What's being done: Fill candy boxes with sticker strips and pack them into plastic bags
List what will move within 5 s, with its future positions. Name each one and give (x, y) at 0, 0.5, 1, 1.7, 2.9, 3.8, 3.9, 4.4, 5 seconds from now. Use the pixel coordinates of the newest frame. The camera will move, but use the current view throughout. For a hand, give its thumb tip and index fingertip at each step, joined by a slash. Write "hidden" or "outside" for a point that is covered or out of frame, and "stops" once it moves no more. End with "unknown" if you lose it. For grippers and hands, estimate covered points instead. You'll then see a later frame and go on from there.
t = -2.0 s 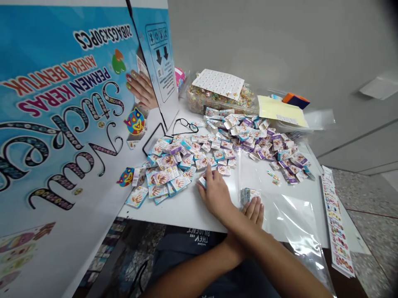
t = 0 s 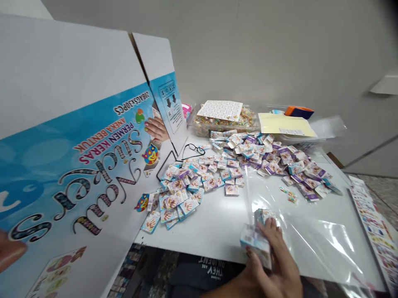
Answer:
clear plastic bag: hidden (288, 227) (295, 223) (291, 224) (288, 223) (285, 223) (286, 225) (292, 224) (289, 232)
stack of blue candy boxes: (256, 245) outside (312, 252) (281, 220) (281, 217) (280, 216) (280, 217) hidden hidden
right hand: (254, 252)/(257, 230) outside (312, 250)/(312, 243) (292, 220)/(283, 216) (284, 229)/(282, 213) (284, 225)/(276, 210) (284, 224)/(276, 210) (326, 266)/(326, 259) (228, 183)/(223, 172)

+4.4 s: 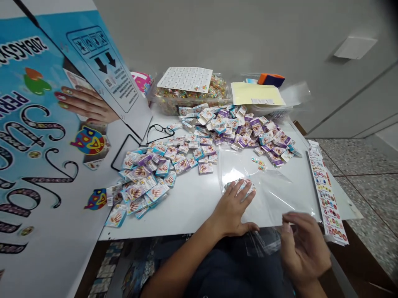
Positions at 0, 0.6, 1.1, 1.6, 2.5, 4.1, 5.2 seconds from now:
clear plastic bag: (258, 190) (256, 198) (256, 201) (261, 194) (259, 192) (261, 192) (260, 188)
stack of purple and blue candy boxes: hidden (198, 154) (199, 158) (186, 204) (194, 197) (195, 204) (236, 228)
left hand: (262, 233)/(257, 192) (262, 230)/(258, 193) (262, 230)/(257, 193) (254, 222)/(255, 192) (253, 215)/(255, 192) (260, 220)/(255, 191) (255, 209)/(255, 188)
right hand: (281, 221)/(281, 216) (201, 163)/(196, 152) (202, 164)/(197, 155) (194, 208)/(187, 204) (193, 205)/(195, 190) (195, 207)/(188, 189) (231, 232)/(245, 217)

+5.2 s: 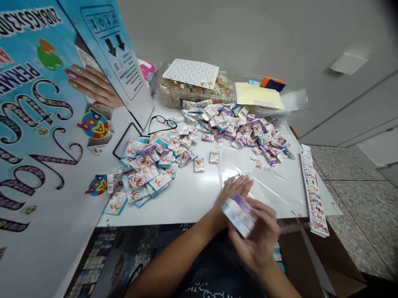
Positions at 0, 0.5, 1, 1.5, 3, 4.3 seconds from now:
clear plastic bag: (258, 184) (259, 185) (250, 183) (250, 183) hidden (263, 185)
stack of purple and blue candy boxes: (239, 215) (270, 208) (255, 177) (255, 177) hidden hidden
stack of purple and blue candy boxes: hidden hidden hidden hidden (194, 163) (210, 155)
left hand: (252, 202)/(253, 183) (253, 196)/(256, 179) (262, 214)/(258, 185) (265, 204)/(257, 183) unknown
right hand: (233, 220)/(249, 205) (267, 206)/(272, 199) (257, 175)/(257, 183) (258, 183)/(255, 173) (196, 171)/(186, 155) (203, 157)/(216, 151)

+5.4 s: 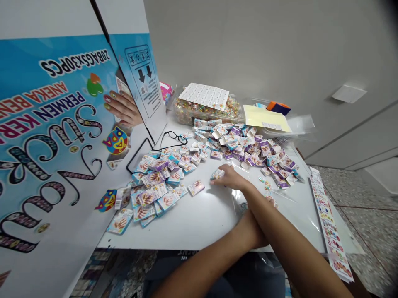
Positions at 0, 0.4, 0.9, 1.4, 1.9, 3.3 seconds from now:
clear plastic bag: (274, 211) (269, 208) (258, 205) (262, 205) (265, 209) (265, 209)
stack of purple and blue candy boxes: (217, 175) (207, 187) (243, 213) (296, 258) (287, 209) (276, 199)
left hand: (279, 228)/(282, 210) (273, 225)/(276, 209) (278, 229)/(286, 210) (276, 226)/(281, 207) (286, 233)/(283, 210) (292, 230)/(280, 204)
right hand: (211, 182)/(217, 173) (203, 194)/(206, 174) (241, 205)/(240, 187) (315, 254)/(298, 243) (305, 212)/(291, 204) (283, 203)/(278, 195)

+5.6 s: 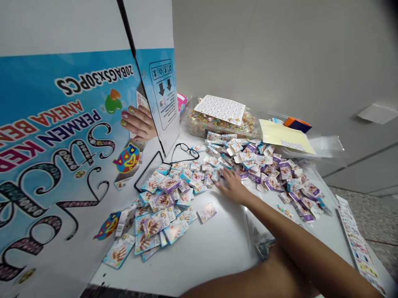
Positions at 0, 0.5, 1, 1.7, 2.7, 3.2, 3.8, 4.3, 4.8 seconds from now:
clear plastic bag: (274, 228) (276, 232) (279, 238) (283, 240) (288, 243) (288, 245) (290, 254) (294, 256) (294, 255)
stack of purple and blue candy boxes: (217, 175) (208, 175) (226, 170) (218, 193) (220, 189) (224, 190) outside outside (338, 272)
right hand: (215, 184)/(218, 170) (203, 184)/(210, 168) (227, 177)/(225, 169) (214, 194)/(220, 192) (220, 198)/(219, 187) (221, 198)/(225, 186) outside outside/(328, 290) (343, 269)/(325, 261)

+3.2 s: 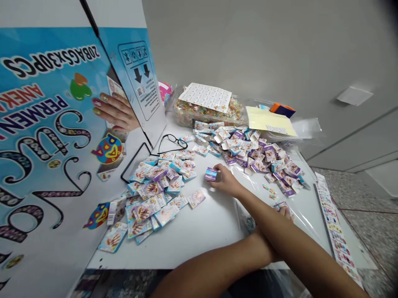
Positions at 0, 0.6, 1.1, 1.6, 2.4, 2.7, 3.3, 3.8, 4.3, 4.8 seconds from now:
clear plastic bag: (271, 217) (272, 223) (274, 224) (274, 223) (269, 221) (270, 225) (278, 226) (271, 225) stops
stack of purple and blue candy boxes: (212, 175) (377, 270) (313, 264) (309, 232) (307, 227) (302, 229) (302, 229) (300, 232) (304, 230) (305, 227)
left hand: (292, 241)/(292, 219) (285, 230)/(292, 216) (303, 246)/(295, 217) (308, 244)/(297, 216) (308, 248)/(296, 215) (303, 242)/(296, 217) (307, 272)/(304, 266) (290, 239)/(285, 235) (304, 246)/(290, 245) (305, 252)/(301, 242)
right hand: (209, 182)/(213, 172) (394, 289)/(360, 239) (312, 257)/(302, 247) (313, 228)/(301, 225) (309, 233)/(312, 229) (317, 257)/(329, 263) (323, 267)/(331, 265) (319, 272)/(313, 269) (312, 272)/(308, 270) (313, 273)/(308, 271)

